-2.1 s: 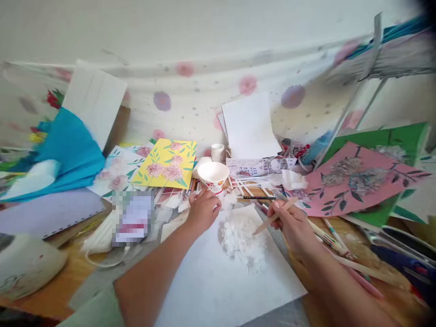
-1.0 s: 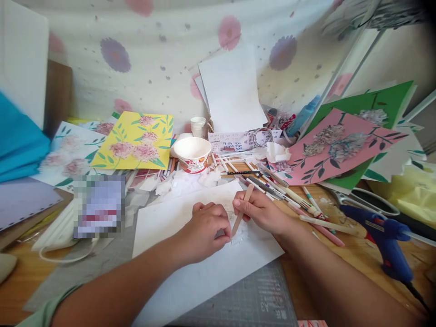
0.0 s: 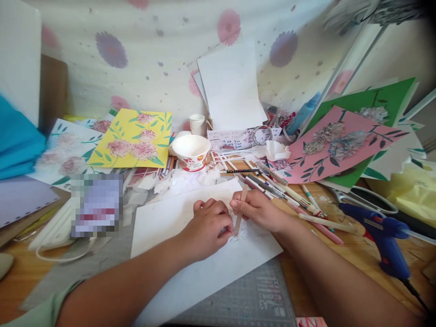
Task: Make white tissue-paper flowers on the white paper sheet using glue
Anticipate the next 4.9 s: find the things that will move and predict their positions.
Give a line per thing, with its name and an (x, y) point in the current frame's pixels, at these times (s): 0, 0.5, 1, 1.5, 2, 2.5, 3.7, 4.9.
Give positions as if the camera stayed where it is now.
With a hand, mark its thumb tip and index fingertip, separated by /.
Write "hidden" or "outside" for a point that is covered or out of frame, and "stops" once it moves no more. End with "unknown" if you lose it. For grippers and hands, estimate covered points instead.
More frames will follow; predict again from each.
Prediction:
wooden craft stick: (240, 212) (244, 206) (252, 196) (256, 188) (251, 191) (245, 202) (249, 207) (238, 217)
left hand: (228, 231)/(231, 235) (227, 230)/(229, 233) (198, 191)/(202, 191) (205, 183)/(208, 178) (192, 210)/(194, 208) (210, 247)/(213, 239) (228, 249)/(227, 253) (222, 237)/(225, 244)
right hand: (230, 201)/(239, 215) (233, 195)/(240, 209) (244, 182)/(246, 197) (252, 173)/(251, 189) (248, 178)/(246, 193) (240, 190)/(239, 204) (238, 197)/(241, 212) (224, 213)/(238, 226)

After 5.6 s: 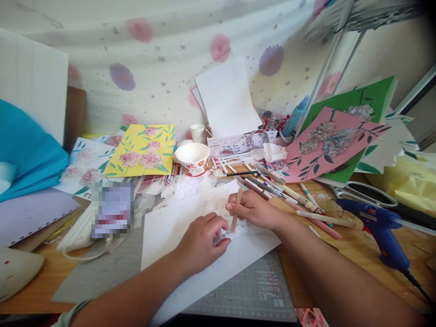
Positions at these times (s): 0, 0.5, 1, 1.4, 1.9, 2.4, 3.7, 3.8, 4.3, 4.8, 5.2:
wooden craft stick: (236, 210) (254, 184) (254, 184) (250, 187) (227, 198) (230, 201) (255, 282) (254, 282) (251, 280) (253, 283) (249, 284)
left hand: (222, 240)/(225, 235) (195, 208)/(198, 209) (201, 202)/(204, 201) (199, 201)/(196, 206) (202, 205)/(203, 211) (207, 208)/(207, 215) (228, 237)/(230, 242) (227, 237)/(229, 242) (223, 237)/(226, 243) (222, 235)/(225, 240) (226, 238)/(240, 237)
right hand: (224, 205)/(233, 217) (250, 172)/(248, 185) (252, 172)/(249, 185) (248, 175)/(245, 190) (223, 197)/(219, 201) (227, 195)/(229, 211) (246, 275)/(240, 271) stops

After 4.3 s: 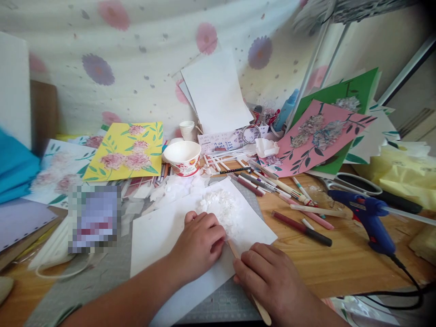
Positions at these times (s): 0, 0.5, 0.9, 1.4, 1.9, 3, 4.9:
wooden craft stick: (249, 282) (251, 284) (247, 286) (261, 285) (250, 277) (270, 296) hidden
left hand: (218, 238)/(221, 244) (217, 236)/(221, 241) (221, 239)/(236, 237) (215, 240)/(225, 245) (203, 221)/(206, 213) (228, 236)/(229, 240) (196, 199)/(199, 195)
right hand: (238, 276)/(234, 271) (241, 275)/(236, 272) (240, 276)/(233, 272) (254, 278)/(247, 276) (246, 276)/(240, 278) (263, 288)/(254, 286) unknown

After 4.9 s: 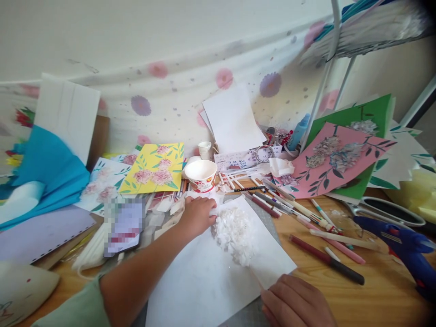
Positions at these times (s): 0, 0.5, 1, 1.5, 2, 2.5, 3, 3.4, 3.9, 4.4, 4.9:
wooden craft stick: hidden (265, 295) (264, 297) (278, 317) outside (282, 311) (271, 300) (287, 313) (275, 305) (263, 289) (278, 324)
small white tissue piece: hidden hidden hidden hidden hidden hidden hidden hidden hidden (208, 225) (252, 265)
left hand: (212, 215)/(215, 211) (201, 224)/(206, 226) (202, 226)/(206, 227) (207, 225)/(208, 230) (242, 254)/(245, 259) (240, 250)/(243, 253) (243, 255)/(251, 254) (236, 251)/(244, 257) (205, 221)/(210, 222) (208, 228)/(210, 226) (250, 260)/(248, 262)

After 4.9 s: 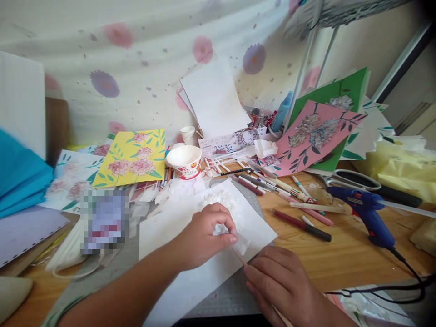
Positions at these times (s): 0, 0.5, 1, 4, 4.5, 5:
wooden craft stick: (259, 287) (266, 278) (260, 273) (255, 260) (267, 273) (269, 278)
small white tissue piece: hidden hidden hidden (205, 205) (206, 226) (222, 223)
left hand: (234, 237)/(232, 239) (230, 235)/(233, 237) (226, 235)/(228, 239) (200, 203)/(198, 207) (206, 226)/(200, 227) (221, 227)/(213, 233)
right hand: (256, 277)/(246, 278) (259, 267)/(249, 268) (256, 266)/(245, 267) (266, 263)/(255, 262) (261, 262)/(251, 260) (262, 266)/(250, 265)

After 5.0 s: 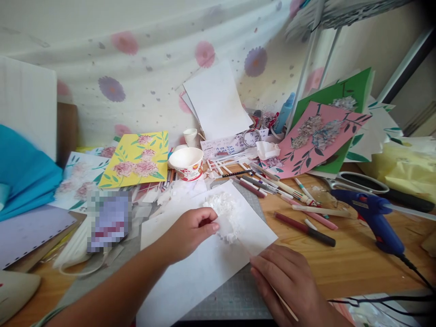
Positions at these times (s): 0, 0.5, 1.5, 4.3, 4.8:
wooden craft stick: (269, 282) (280, 280) (260, 268) (265, 265) (272, 268)
small white tissue piece: (223, 224) (236, 233) hidden hidden hidden
small white tissue piece: hidden hidden hidden (184, 221) (186, 232)
left hand: (221, 228)/(214, 234) (228, 231)/(227, 238) (231, 233)/(236, 238) (180, 231)/(183, 224) (183, 232)/(184, 235)
right hand: (262, 269)/(249, 267) (274, 269)/(261, 268) (256, 260)/(249, 268) (266, 268)/(258, 260) (263, 258)/(253, 254)

